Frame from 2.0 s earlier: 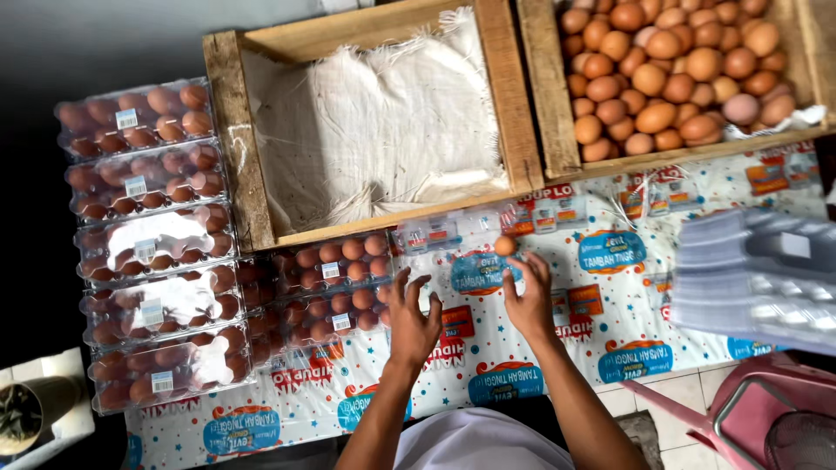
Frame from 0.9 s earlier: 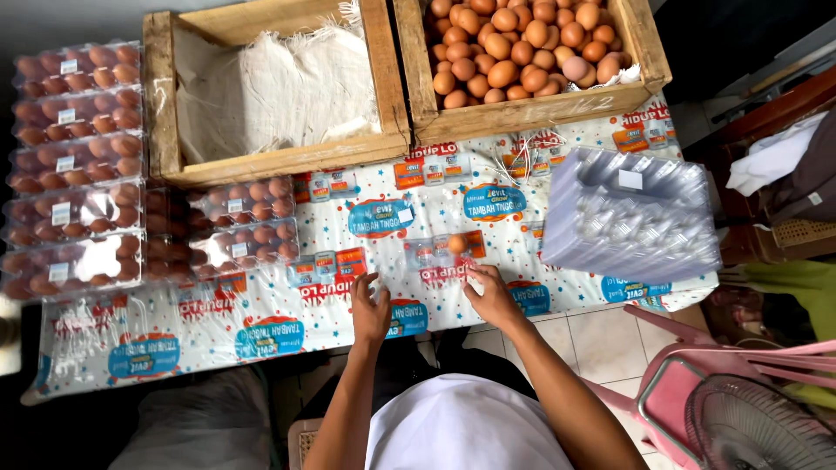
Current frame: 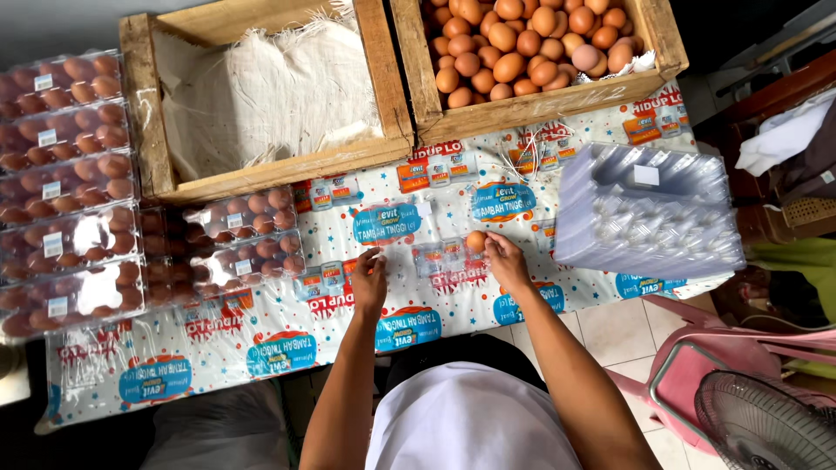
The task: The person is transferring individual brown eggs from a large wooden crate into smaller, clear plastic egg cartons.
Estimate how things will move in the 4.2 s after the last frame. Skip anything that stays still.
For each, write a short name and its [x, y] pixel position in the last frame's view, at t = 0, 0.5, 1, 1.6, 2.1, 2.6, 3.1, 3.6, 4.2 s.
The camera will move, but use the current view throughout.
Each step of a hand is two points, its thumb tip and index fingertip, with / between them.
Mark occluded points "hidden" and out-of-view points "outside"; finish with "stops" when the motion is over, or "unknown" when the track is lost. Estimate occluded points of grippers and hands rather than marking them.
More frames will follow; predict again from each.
clear plastic egg carton: [434, 242] [424, 216] [426, 186] [425, 181] [433, 176] stops
stack of empty plastic cartons: [645, 213] [645, 213] [645, 213] [645, 213] [645, 213] [645, 213] [630, 215] [692, 167] [690, 154]
brown egg: [477, 242] [472, 216] [470, 184] [467, 176] stops
left hand: [380, 256]/[377, 248] [379, 230]/[374, 221] [380, 200]/[374, 193] [378, 189]/[368, 180] [386, 200]/[366, 191] [524, 199]/[519, 189] [586, 187]/[563, 188] [731, 107]/[684, 105] [666, 114]/[632, 121]
right hand: [486, 240]/[484, 231] [476, 209]/[483, 207] [477, 181]/[480, 177] [481, 192]/[484, 175] [488, 191]/[492, 176] [627, 188]/[639, 162] [751, 220]/[719, 226] [754, 202]/[754, 188] [776, 176]/[792, 170]

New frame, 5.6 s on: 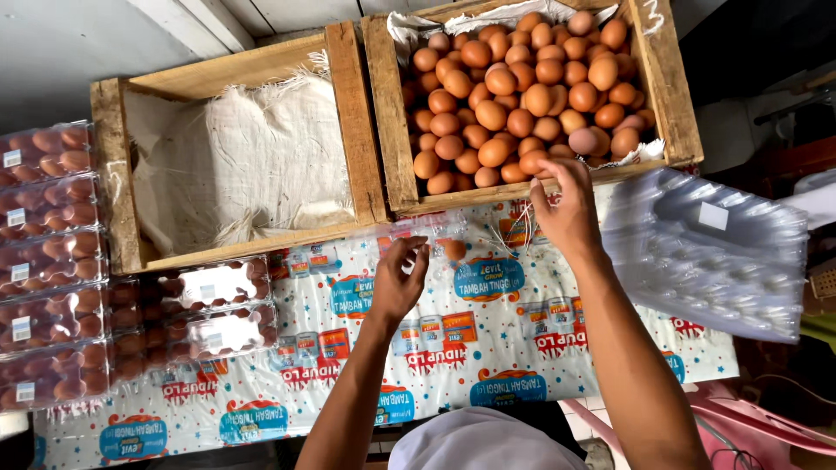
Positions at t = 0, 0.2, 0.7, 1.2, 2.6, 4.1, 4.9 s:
brown egg: [534, 162] [536, 158] [553, 159] [496, 225] [457, 268] [481, 255] [481, 255]
brown egg: hidden hidden [492, 144] [460, 171] [431, 275] [453, 281] [453, 281]
brown egg: hidden hidden hidden hidden hidden [482, 194] [428, 255]
brown egg: hidden hidden hidden hidden hidden [422, 163] [392, 296]
left hand: [426, 248]/[427, 241] [449, 219]/[450, 210] [501, 165]/[498, 134] [479, 181]/[461, 148] [442, 283]/[441, 269] [431, 178]/[434, 149] [399, 309]/[393, 284]
right hand: [535, 181]/[538, 162] [526, 166]/[538, 138] [537, 172]/[549, 143] [491, 236]/[495, 210] [471, 271]/[470, 257] [477, 213]/[486, 179] [433, 269]/[426, 247]

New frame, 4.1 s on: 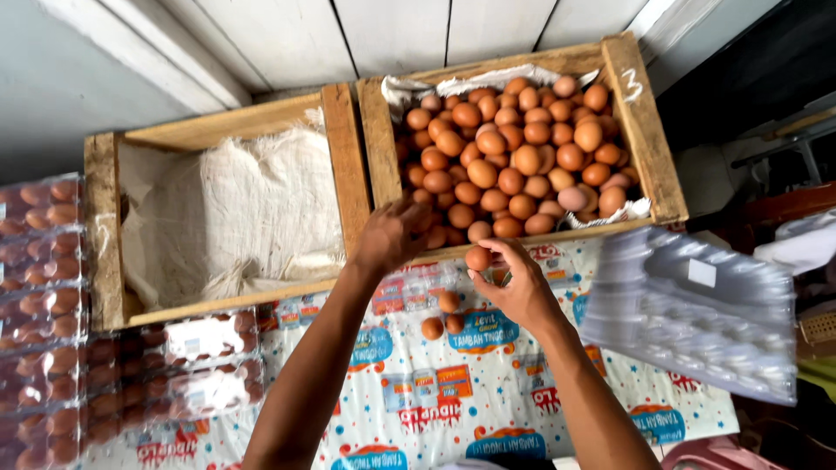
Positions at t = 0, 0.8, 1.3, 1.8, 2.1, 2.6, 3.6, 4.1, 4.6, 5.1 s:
brown egg: [478, 258] [424, 310] [429, 311] [450, 317] [451, 316] [452, 317] [463, 302] [463, 302] hidden hidden
brown egg: [418, 222] [388, 354] [411, 343] [433, 341] stops
brown egg: hidden hidden hidden hidden hidden hidden [482, 167] [502, 183] [454, 307] [434, 322]
brown egg: hidden hidden hidden hidden hidden hidden hidden [443, 183] [417, 251] [386, 357]
left hand: [426, 237]/[429, 208] [394, 369]/[387, 343] [417, 357]/[410, 334] [442, 358]/[436, 337] [439, 351]/[438, 337] [441, 349]/[437, 339] [441, 207]/[442, 180] [446, 199]/[443, 172] [428, 263]/[419, 233] [402, 364]/[388, 343]
right hand: [473, 275]/[481, 242] [428, 324]/[421, 301] [435, 322]/[428, 303] [456, 325]/[449, 307] [455, 326]/[451, 307] [455, 325]/[451, 307] [473, 180]/[477, 156] [496, 196]/[504, 163] [451, 323]/[451, 290] [430, 335]/[426, 310]

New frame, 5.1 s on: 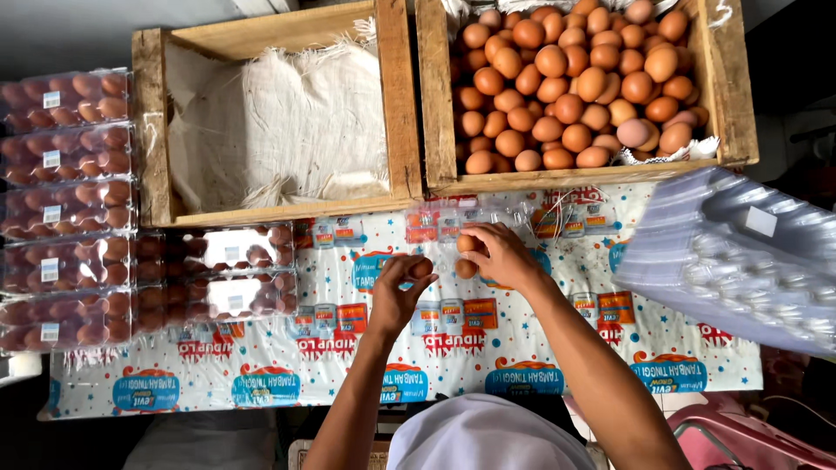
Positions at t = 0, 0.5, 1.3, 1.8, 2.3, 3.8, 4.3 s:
clear plastic egg carton: [464, 235] [464, 235] [480, 242] [489, 247] [486, 247] [485, 227] [485, 227]
brown egg: hidden hidden [529, 248] [537, 252] [535, 249] [529, 224] [529, 224]
brown egg: hidden hidden [531, 271] [539, 278] [538, 272] [530, 248] [530, 248]
brown egg: hidden hidden [506, 271] [516, 277] [513, 273] [507, 249] [507, 249]
brown egg: hidden hidden [506, 249] [515, 253] [511, 250] [505, 226] [505, 226]
brown egg: [466, 268] [466, 268] [482, 271] [490, 278] [488, 274] [483, 251] [483, 251]
brown egg: [468, 243] [463, 242] [481, 249] [492, 254] [487, 251] [482, 229] [482, 229]
brown egg: [419, 269] [432, 266] [461, 274] [469, 279] [467, 275] [459, 252] [459, 252]
left hand: [434, 278]/[422, 257] [442, 278]/[442, 261] [466, 283]/[471, 271] [465, 263]/[463, 246] [433, 240]/[426, 238] [571, 111]/[557, 95] [572, 116]/[557, 86]
right hand: [463, 256]/[461, 232] [478, 249]/[477, 237] [543, 275]/[541, 265] [555, 249]/[562, 235] [544, 234]/[546, 227] [636, 97]/[644, 82] [619, 100]/[615, 76]

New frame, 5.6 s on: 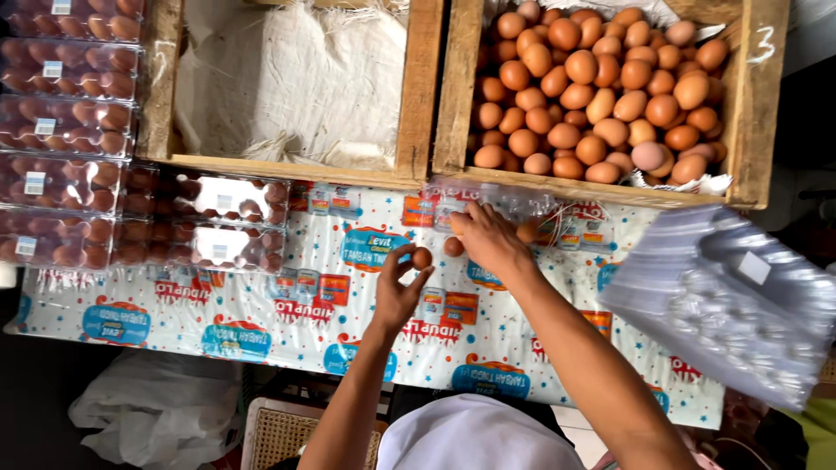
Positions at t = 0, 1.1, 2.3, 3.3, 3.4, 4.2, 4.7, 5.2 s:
brown egg: [421, 258] [434, 244] stops
brown egg: hidden hidden [534, 127] [436, 222] stops
left hand: [433, 269]/[414, 246] [439, 256]/[436, 238] [468, 128]/[476, 114] [417, 242]/[427, 225] [416, 243]/[426, 226] [408, 237]/[419, 243] [420, 250]/[419, 250] [419, 250]/[416, 248]
right hand: [461, 239]/[457, 226] [520, 188]/[515, 169] [526, 130]/[542, 105] [431, 230]/[431, 214] [433, 232]/[433, 216] [481, 245]/[478, 243] [465, 283]/[463, 275] [452, 283]/[444, 265]

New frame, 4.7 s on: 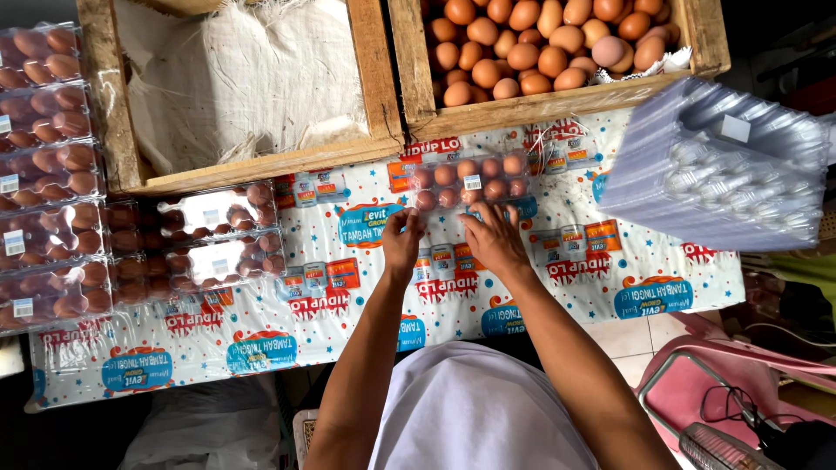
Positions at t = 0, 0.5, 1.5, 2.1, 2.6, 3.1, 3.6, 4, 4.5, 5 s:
clear plastic egg carton: [470, 183] [469, 184] [469, 183] [469, 205] stops
brown egg: [513, 164] [513, 166] [514, 167] [513, 190] [514, 201] stops
brown egg: [517, 188] [517, 190] [518, 189] [518, 213] [519, 223] [521, 223] [521, 223] [521, 223] [521, 223] hidden
brown egg: [495, 191] [495, 193] [495, 193] [496, 218] [497, 228] [496, 228] [495, 227] [495, 227] [495, 227] hidden
brown egg: [491, 167] [491, 170] [491, 170] [491, 195] [492, 205] stops
brown egg: [472, 195] [470, 196] [472, 196] [472, 222] [473, 233] stops
brown egg: [468, 170] [467, 172] [468, 174] [468, 201] [470, 211] stops
brown egg: [448, 197] [447, 200] [448, 199] [450, 226] [450, 236] stops
brown egg: [444, 174] [444, 176] [445, 176] [445, 204] [447, 214] stops
brown egg: [426, 201] [424, 203] [425, 203] [429, 231] [428, 241] [427, 239] [405, 239] [396, 239] [396, 233] [422, 217]
brown egg: [422, 178] [421, 180] [421, 180] [424, 210] [425, 220] [425, 220] [422, 218] [420, 218] [426, 242] [428, 240]
left hand: [415, 210]/[415, 212] [414, 211]/[411, 212] [422, 213]/[411, 193] [424, 219]/[413, 224] [439, 252]/[420, 230] [437, 247]/[421, 229] [417, 247]/[397, 232] [406, 246]/[386, 232] [404, 241]/[385, 226] [426, 228]/[415, 208]
right hand: [468, 228]/[464, 222] [454, 233]/[442, 216] [516, 212]/[548, 183] [527, 202]/[533, 193] [518, 223]/[527, 201] [470, 238]/[463, 219] [428, 234]/[419, 213] [423, 229]/[416, 211] [427, 252]/[423, 236] [485, 220]/[485, 210]

